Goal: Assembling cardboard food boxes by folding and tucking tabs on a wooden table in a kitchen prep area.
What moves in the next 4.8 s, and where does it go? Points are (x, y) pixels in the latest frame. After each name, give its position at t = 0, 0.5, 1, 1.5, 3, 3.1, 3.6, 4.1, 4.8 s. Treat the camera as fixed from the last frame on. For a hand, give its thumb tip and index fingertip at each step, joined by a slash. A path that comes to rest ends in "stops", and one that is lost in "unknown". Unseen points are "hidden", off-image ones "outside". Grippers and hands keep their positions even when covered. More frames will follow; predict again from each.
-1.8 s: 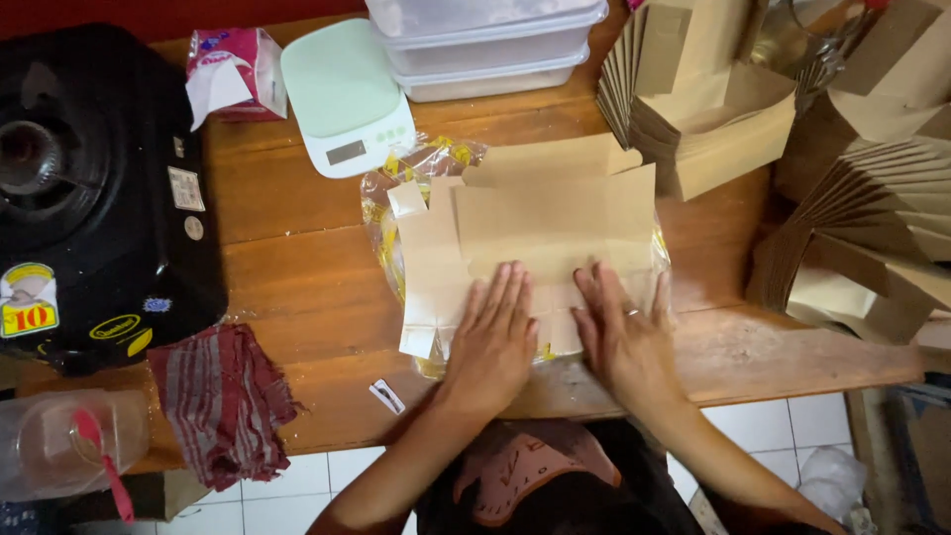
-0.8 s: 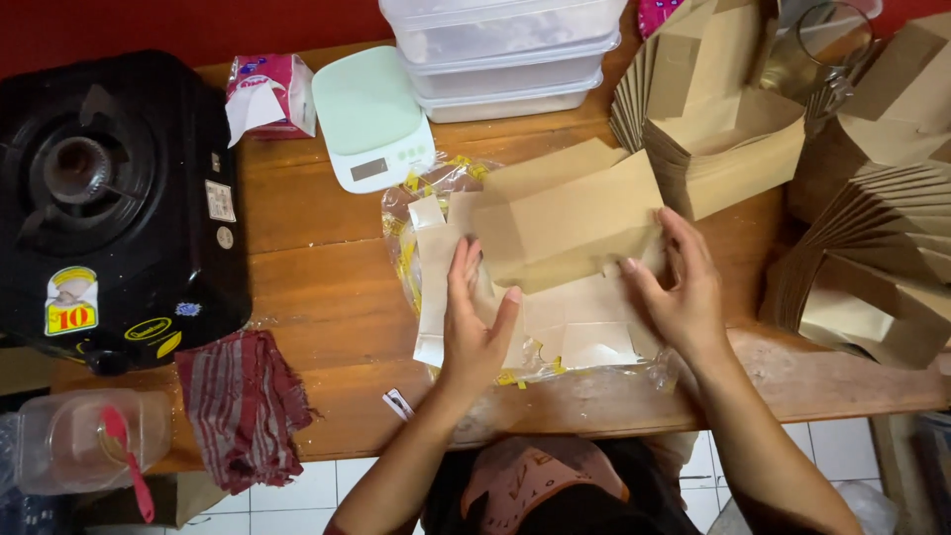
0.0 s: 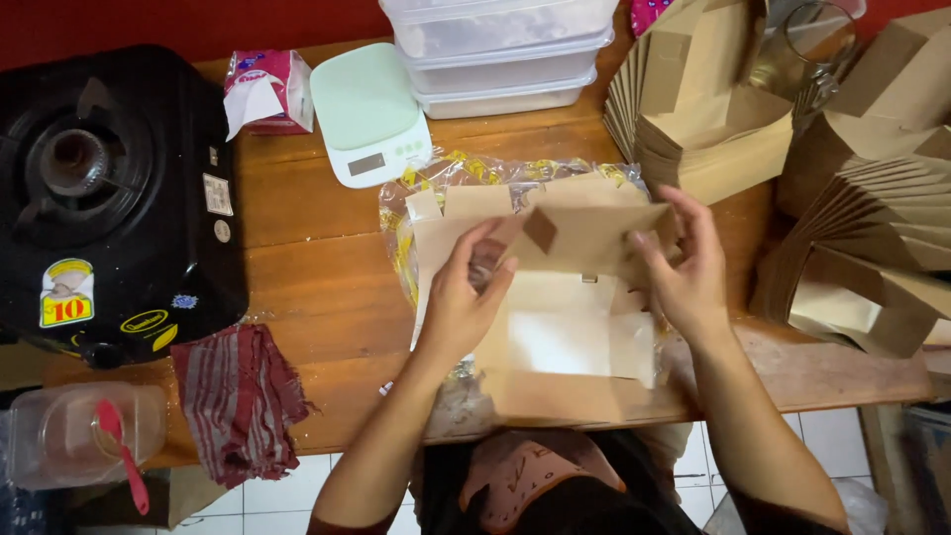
brown foldable cardboard food box: (572, 305) (564, 311) (567, 319) (565, 329) (558, 302) (567, 300) (535, 301) (535, 266) (516, 274)
left hand: (520, 266)/(496, 221) (496, 229)/(506, 187) (488, 238)/(504, 214) (511, 275)/(513, 245) (472, 254)/(481, 218) (469, 251)/(466, 210) (614, 267)/(596, 273) (571, 255)/(576, 264) (568, 262)/(570, 262)
right hand: (636, 235)/(671, 186) (589, 217)/(594, 174) (593, 228)/(589, 194) (590, 272)/(577, 238) (637, 220)/(641, 205) (651, 216)/(653, 208) (613, 260)/(618, 258) (634, 239)/(639, 236) (602, 252)/(595, 250)

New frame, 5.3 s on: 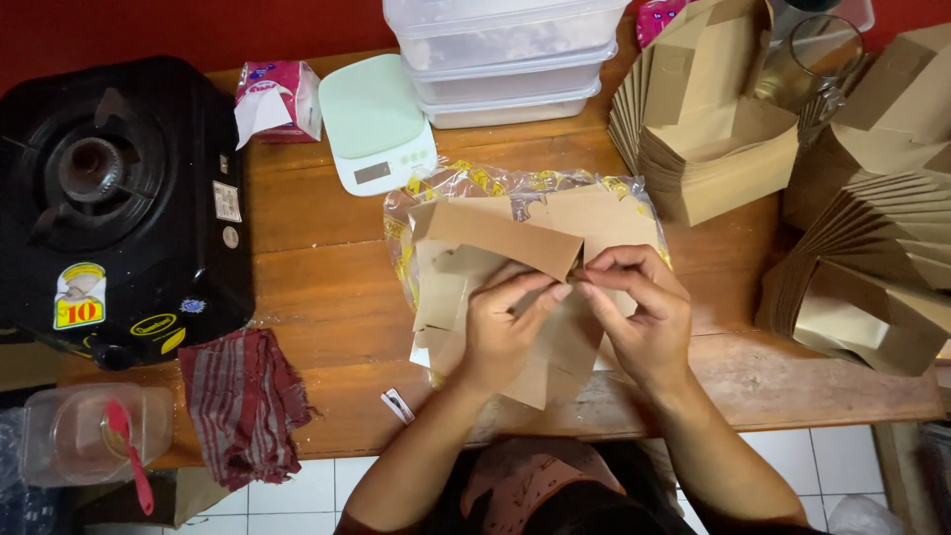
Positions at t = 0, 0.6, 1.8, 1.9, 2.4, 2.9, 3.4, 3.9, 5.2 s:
brown foldable cardboard food box: (513, 285) (506, 263) (534, 287) (530, 280) (546, 277) (549, 275) (557, 273) (558, 288) (510, 280)
left hand: (567, 286)/(566, 279) (563, 291)/(566, 283) (438, 276)/(443, 252) (436, 272)/(440, 249) (499, 285)/(485, 278) (524, 288)/(520, 281) (520, 284)/(515, 280) (525, 299)/(516, 296) (422, 259)/(408, 210)
right hand: (578, 283)/(581, 276) (573, 294)/(578, 290) (615, 227)/(627, 207) (610, 249)/(630, 249) (548, 265)/(547, 258) (535, 276)/(546, 270) (534, 287)/(544, 283) (538, 290)/(543, 293) (555, 360)/(535, 331)

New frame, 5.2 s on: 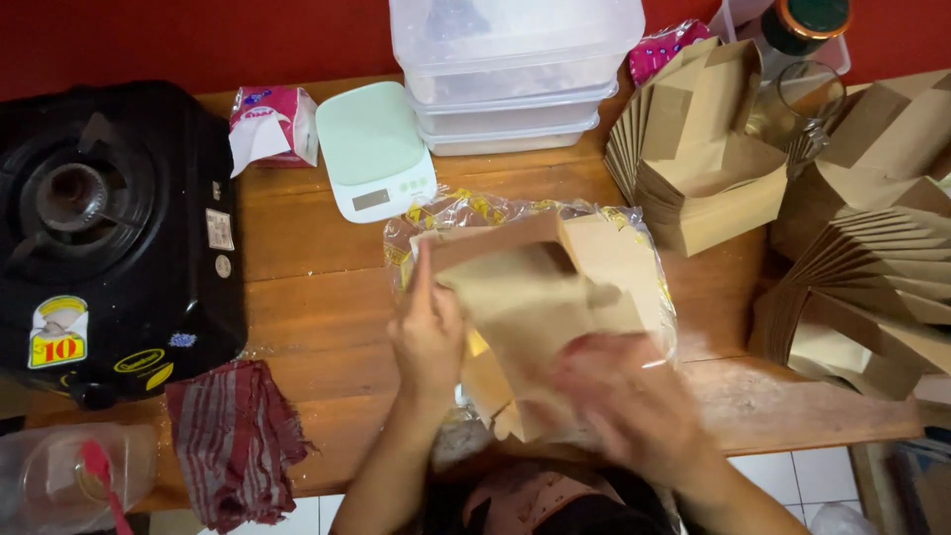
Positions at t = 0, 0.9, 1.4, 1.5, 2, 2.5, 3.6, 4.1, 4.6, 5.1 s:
brown foldable cardboard food box: (520, 315) (556, 307) (565, 325) (570, 312) (561, 291) (543, 322) (529, 326) (518, 317) (533, 317) (497, 301)
left hand: (430, 292)/(419, 245) (491, 292)/(483, 251) (495, 318)/(464, 267) (514, 328)/(476, 299) (586, 370)/(586, 368) (558, 353)/(550, 338) (549, 341)/(560, 330) (538, 339)/(551, 320) (559, 338)/(570, 356) (543, 324)/(555, 305)
right hand: (578, 406)/(555, 375) (607, 288)/(616, 260) (621, 329)/(634, 279) (622, 307)/(646, 277) (626, 318)/(622, 313) (577, 345)/(583, 340) (574, 365)/(567, 358) (586, 351)/(557, 350) (581, 363)/(562, 357) (572, 372)/(553, 330)

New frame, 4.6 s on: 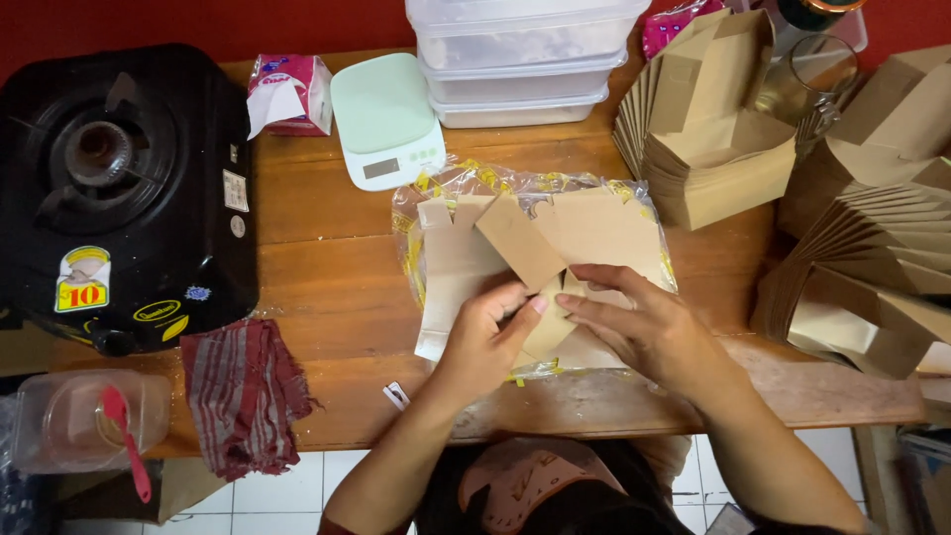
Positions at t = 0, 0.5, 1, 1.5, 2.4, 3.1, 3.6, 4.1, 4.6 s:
brown foldable cardboard food box: (530, 270) (495, 251) (494, 247) (517, 251) (525, 269) (547, 293) (591, 325) (592, 326) (588, 297)
left hand: (555, 290)/(565, 308) (539, 274)/(553, 259) (534, 269)/(548, 278) (573, 289)/(574, 289) (586, 310)/(589, 305) (570, 339)/(572, 330) (586, 308)/(584, 313) (588, 285)/(597, 329) (609, 295)/(621, 291)
right hand: (577, 318)/(558, 310) (566, 322)/(547, 275) (566, 329)/(558, 279) (585, 285)/(604, 286) (607, 293)/(624, 282) (722, 285)/(657, 242) (612, 318)/(616, 273) (640, 337)/(611, 293) (670, 326)/(648, 298)

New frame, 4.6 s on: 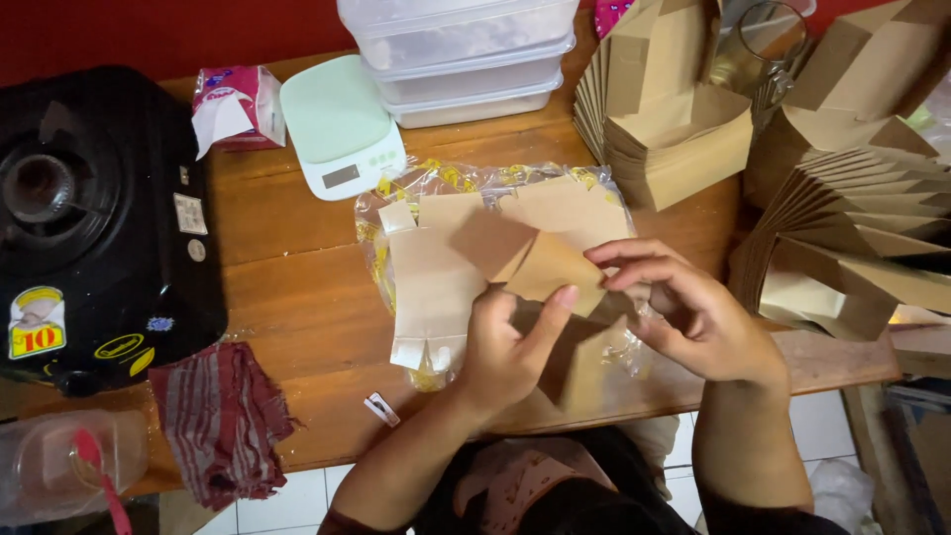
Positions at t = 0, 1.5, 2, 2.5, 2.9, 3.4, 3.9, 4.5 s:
brown foldable cardboard food box: (550, 294) (516, 217) (519, 219) (519, 220) (532, 220) (529, 229) (578, 247) (816, 375)
left hand: (569, 292)/(582, 285) (572, 279)/(573, 264) (576, 278)/(577, 261) (569, 280)/(568, 255) (592, 270)/(573, 303) (589, 274)/(572, 273) (620, 290)/(635, 278) (834, 437)/(840, 430)
right hand: (634, 316)/(610, 289) (580, 265)/(599, 261) (580, 263)/(599, 262) (593, 266)/(596, 260) (600, 266)/(611, 258) (590, 280)/(594, 272) (681, 266)/(676, 242) (831, 435)/(858, 397)

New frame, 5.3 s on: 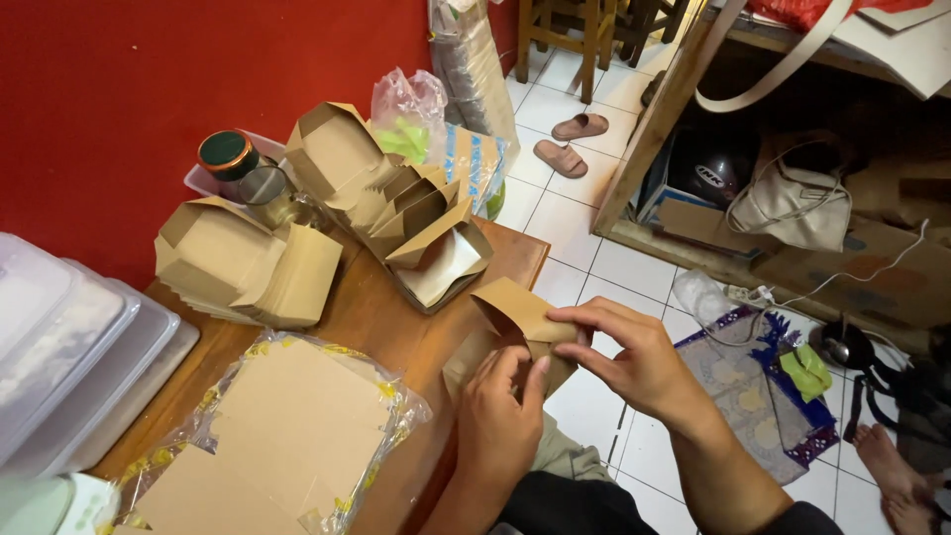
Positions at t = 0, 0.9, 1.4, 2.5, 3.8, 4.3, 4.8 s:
brown foldable cardboard food box: (513, 345) (500, 315) (524, 332) (249, 397) hidden hidden (248, 459)
left hand: (543, 362)/(531, 374) (541, 350)/(541, 347) (557, 354)/(558, 345) (456, 343)/(391, 375) (545, 299)/(569, 364) (447, 425)/(446, 407) (325, 421)/(268, 398)
right hand: (558, 352)/(549, 315) (552, 345)/(553, 315) (573, 336)/(572, 320) (464, 415)/(394, 305) (818, 364)/(660, 338) (563, 433)/(509, 449) (304, 399)/(294, 393)

